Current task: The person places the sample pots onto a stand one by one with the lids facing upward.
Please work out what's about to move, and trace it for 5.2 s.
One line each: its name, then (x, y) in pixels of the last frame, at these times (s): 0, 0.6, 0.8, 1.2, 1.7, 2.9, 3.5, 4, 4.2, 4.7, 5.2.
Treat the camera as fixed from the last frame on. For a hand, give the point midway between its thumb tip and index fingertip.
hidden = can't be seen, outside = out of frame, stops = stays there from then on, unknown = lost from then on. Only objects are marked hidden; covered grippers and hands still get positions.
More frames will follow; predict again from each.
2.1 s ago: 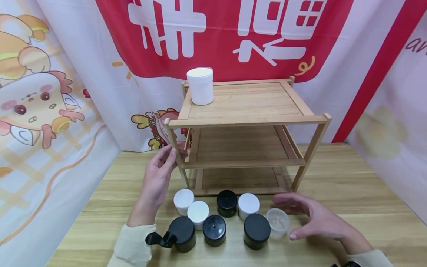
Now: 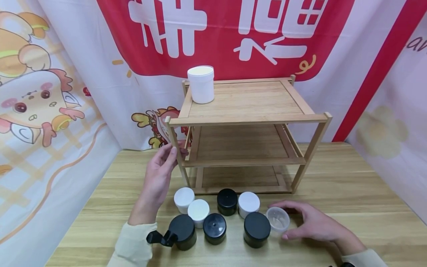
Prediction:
clear plastic sample pot: (277, 222) (278, 220) (278, 219) (279, 215) (281, 211) (278, 196) (275, 183) (272, 173) (270, 168) (264, 146) (258, 132)
right hand: (273, 220) (273, 219) (273, 218) (275, 214) (276, 209) (274, 193) (270, 177) (268, 167) (267, 160) (261, 139) (256, 124)

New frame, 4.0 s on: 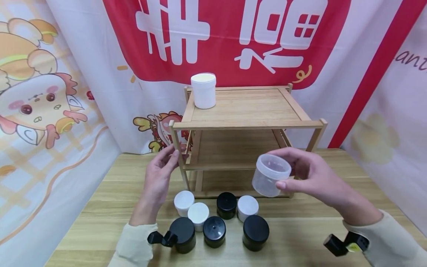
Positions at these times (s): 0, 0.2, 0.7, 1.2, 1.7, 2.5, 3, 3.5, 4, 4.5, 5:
clear plastic sample pot: (271, 175) (269, 170) (263, 149) (258, 136) (254, 125) (231, 113) (215, 110) (206, 108) (204, 107) stops
right hand: (267, 169) (266, 163) (261, 142) (256, 128) (251, 118) (228, 107) (214, 104) (205, 101) stops

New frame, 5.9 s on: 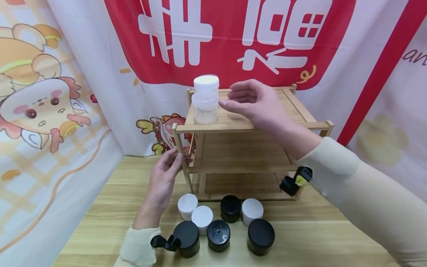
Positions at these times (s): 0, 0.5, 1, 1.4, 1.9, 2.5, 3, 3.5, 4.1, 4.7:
right hand: (223, 96) (263, 129) (277, 164) (271, 179) (264, 193) (259, 199) (257, 201) (255, 203) (252, 203) (251, 205)

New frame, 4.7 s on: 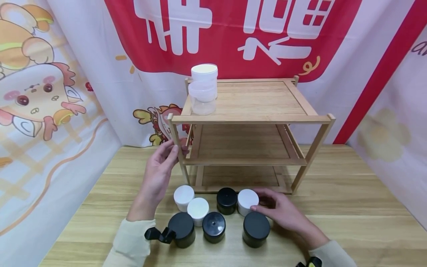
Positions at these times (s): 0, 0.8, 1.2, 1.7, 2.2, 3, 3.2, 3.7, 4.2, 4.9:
white plastic sample pot: (248, 202) (247, 202) (249, 202) (256, 193) (260, 190) (267, 186) (267, 186) (270, 184) (280, 168) (278, 152)
right hand: (247, 199) (245, 200) (247, 199) (254, 192) (258, 187) (264, 182) (265, 181) (269, 179) (278, 163) (278, 148)

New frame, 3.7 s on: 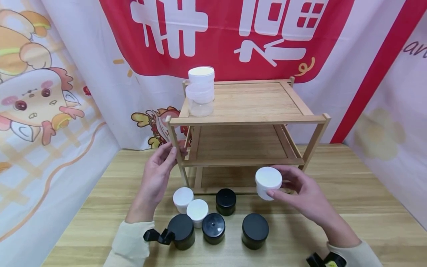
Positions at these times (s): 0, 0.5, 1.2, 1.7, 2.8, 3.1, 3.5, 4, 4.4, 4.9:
white plastic sample pot: (268, 183) (278, 168) (275, 151) (273, 135) (245, 85) (236, 86) (236, 81) (231, 79) stops
right hand: (267, 179) (275, 163) (275, 148) (272, 130) (242, 77) (232, 78) (233, 74) (227, 72) (226, 76) (229, 78)

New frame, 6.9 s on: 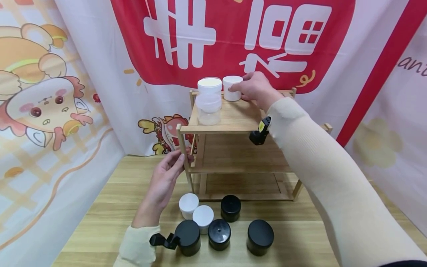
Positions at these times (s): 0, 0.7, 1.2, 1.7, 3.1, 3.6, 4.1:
right hand: (235, 85) (241, 74) (242, 78) (244, 95) (274, 173) (266, 193) (263, 206)

